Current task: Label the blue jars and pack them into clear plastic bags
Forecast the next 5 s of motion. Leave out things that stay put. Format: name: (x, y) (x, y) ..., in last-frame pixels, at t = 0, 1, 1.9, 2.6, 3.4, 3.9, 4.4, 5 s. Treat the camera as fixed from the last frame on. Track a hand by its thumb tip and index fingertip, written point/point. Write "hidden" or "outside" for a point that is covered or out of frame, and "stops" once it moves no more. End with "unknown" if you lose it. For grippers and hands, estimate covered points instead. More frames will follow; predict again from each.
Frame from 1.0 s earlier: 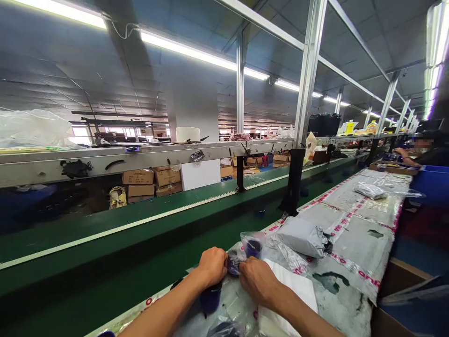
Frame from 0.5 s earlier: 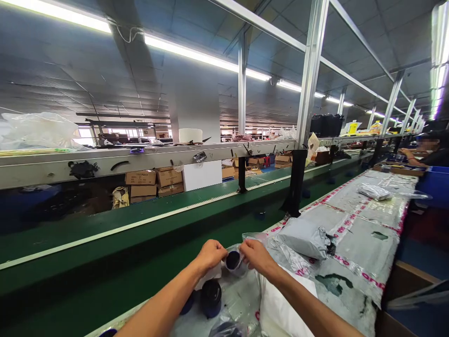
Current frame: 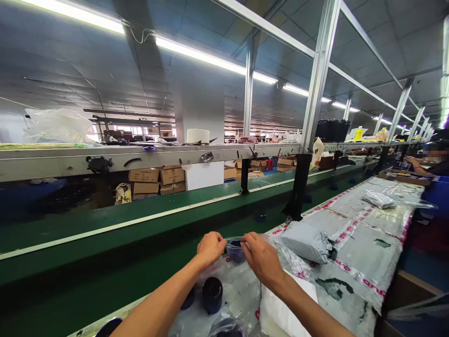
clear plastic bag: hidden (213, 271) (206, 255) (216, 246) (209, 273) (214, 264) (221, 263) (205, 247)
left hand: (230, 238)/(225, 245) (204, 255)/(205, 249) (200, 244)/(204, 253) (208, 250)/(205, 256) (211, 260)/(207, 267) (199, 246)/(202, 255) (201, 253)/(201, 259) (222, 267)/(204, 264)
right hand: (246, 242)/(242, 242) (226, 244)/(227, 258) (205, 255)/(206, 258) (199, 269)/(203, 268) (205, 273)/(212, 275) (222, 258)/(223, 262) (242, 247)/(236, 252) (203, 256)/(209, 262)

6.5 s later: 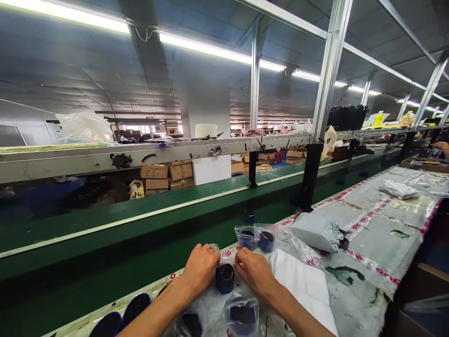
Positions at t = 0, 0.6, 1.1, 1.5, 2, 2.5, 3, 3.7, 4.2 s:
blue jar: (224, 278) (225, 278) (226, 277) (227, 276) (226, 254) (242, 251) (249, 253) stops
clear plastic bag: (224, 256) (224, 264) (226, 269) (227, 271) (226, 250) (242, 248) (249, 250) stops
left hand: (213, 265)/(218, 268) (214, 270)/(213, 276) (219, 278)/(214, 285) (218, 277)/(213, 284) (217, 258)/(217, 262) (228, 236)/(225, 246) (237, 258)/(241, 258) (241, 258)/(240, 262) (260, 285)/(261, 286)
right hand: (239, 264)/(237, 264) (240, 279)/(239, 282) (240, 282)/(242, 289) (242, 284)/(242, 290) (237, 264)/(234, 268) (255, 230)/(251, 227) (295, 309)/(290, 295) (307, 304)/(302, 309) (296, 239)/(302, 241)

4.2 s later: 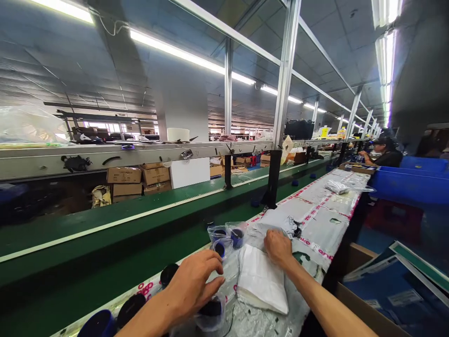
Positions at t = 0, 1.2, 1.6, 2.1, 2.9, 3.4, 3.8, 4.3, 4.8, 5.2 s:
blue jar: (169, 275) (169, 275) (169, 275) (169, 275) (171, 283) (171, 284) (172, 284) (173, 268) (175, 259) (179, 265)
clear plastic bag: (261, 236) (175, 279) (153, 265) (166, 264) (173, 265) (173, 270) (175, 273) (172, 258) (174, 254) (181, 256)
left hand: (223, 278)/(225, 279) (150, 262)/(144, 273) (152, 275)/(142, 271) (148, 262)/(149, 266) (163, 273)/(159, 274) (157, 290)/(155, 292) (156, 290)/(154, 294) (166, 278)/(160, 282) (174, 271)/(167, 276) (170, 245)/(165, 254)
right hand: (260, 234)/(265, 235) (189, 244)/(198, 245) (135, 262)/(148, 270) (179, 248)/(172, 246) (185, 266)/(182, 270) (184, 286)/(182, 292) (186, 289)/(184, 296) (182, 274)/(179, 280) (181, 268)/(178, 271) (192, 235)/(191, 237)

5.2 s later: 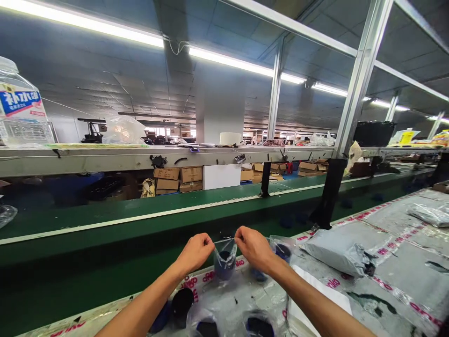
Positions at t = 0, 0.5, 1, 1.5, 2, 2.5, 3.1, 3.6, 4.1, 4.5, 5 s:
blue jar: (224, 265) (235, 262) (246, 260) (250, 261) (247, 266) (244, 270) stops
clear plastic bag: (224, 256) (234, 256) (245, 256) (249, 256) (246, 261) (244, 266) stops
blue jar: (182, 304) (182, 304) (182, 304) (182, 304) (182, 304) (182, 304) (182, 304) (179, 318) (179, 316) (184, 302) (193, 291)
clear plastic bag: hidden hidden hidden (330, 320) (269, 302) (181, 261) (185, 281) (186, 286) (184, 292) (186, 286) (194, 282)
left hand: (217, 244)/(211, 251) (236, 258)/(230, 247) (248, 270)/(246, 266) (258, 270)/(258, 263) (269, 285)/(254, 279) (161, 267)/(172, 264) (164, 295)/(171, 290) (166, 303)/(173, 307) (170, 313)/(173, 320) (183, 322)/(180, 319) (188, 310)/(188, 306)
right hand: (238, 238)/(236, 240) (281, 231)/(275, 229) (316, 319)/(307, 318) (311, 296)/(318, 305) (260, 271)/(267, 278) (196, 261)/(193, 266) (205, 277)/(199, 278) (203, 290)/(201, 292) (198, 312)/(199, 314) (200, 310)/(202, 315) (212, 301)/(211, 304)

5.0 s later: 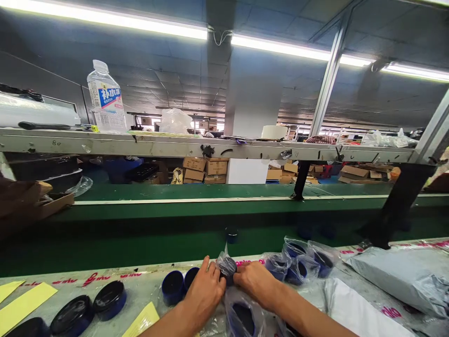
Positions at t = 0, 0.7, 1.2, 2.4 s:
blue jar: (227, 271) (237, 263) (252, 260) (260, 278)
clear plastic bag: (226, 264) (237, 256) (250, 258) (259, 274)
left hand: (221, 286)/(220, 283) (228, 269)/(229, 264) (237, 256)/(239, 258) (259, 282)/(264, 276)
right hand: (243, 285)/(241, 287) (244, 290)/(245, 289) (257, 248)/(258, 249) (274, 282)/(271, 275)

